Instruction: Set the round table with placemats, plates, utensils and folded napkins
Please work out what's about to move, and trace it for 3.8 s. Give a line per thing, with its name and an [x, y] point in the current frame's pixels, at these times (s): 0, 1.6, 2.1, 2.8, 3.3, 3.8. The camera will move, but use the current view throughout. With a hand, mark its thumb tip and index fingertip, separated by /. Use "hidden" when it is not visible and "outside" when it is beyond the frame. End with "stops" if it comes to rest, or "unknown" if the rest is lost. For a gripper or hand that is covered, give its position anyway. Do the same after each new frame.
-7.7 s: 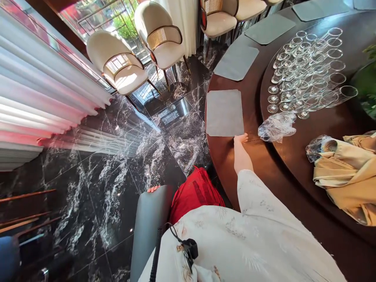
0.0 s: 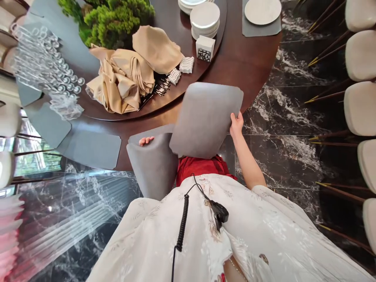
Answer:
gray placemat: hidden hidden hidden [240, 77] [233, 83] [234, 84]
right hand: [230, 114]/[230, 113] [235, 128]/[231, 126] [260, 96]/[252, 102] [259, 62]/[260, 63] [251, 64]/[252, 65] [256, 68]/[256, 67]

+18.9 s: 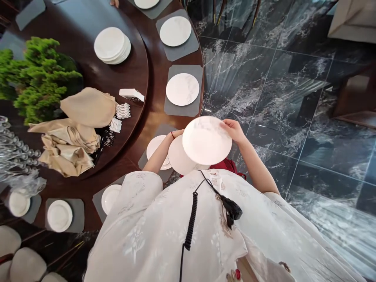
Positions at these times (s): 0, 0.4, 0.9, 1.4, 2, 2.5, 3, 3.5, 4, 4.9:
stack of small white plates: [183, 157] [188, 153] [162, 174] [166, 169] [185, 165] [169, 191] [166, 197] [171, 197] [187, 187] [196, 126]
small white plate: [207, 140] [199, 101] [184, 125] [152, 169] stops
small white plate: hidden hidden hidden hidden hidden [143, 219] [160, 152] [163, 150] [144, 166] [144, 166]
left hand: [195, 133]/[195, 138] [190, 132]/[195, 135] [156, 152]/[168, 152] [158, 148]/[170, 147] [194, 131]/[199, 141] [169, 175]/[180, 173] [151, 179]/[166, 171] [151, 180]/[164, 170] [161, 173]/[172, 161] [176, 94]/[188, 97]
right hand: [218, 122]/[218, 128] [207, 108]/[206, 107] [188, 134]/[188, 134] [178, 139]/[184, 142] [209, 157]/[211, 148] [232, 141]/[233, 134] [198, 126]/[200, 121] [196, 124]/[199, 127] [185, 135]/[192, 136] outside/[219, 17]

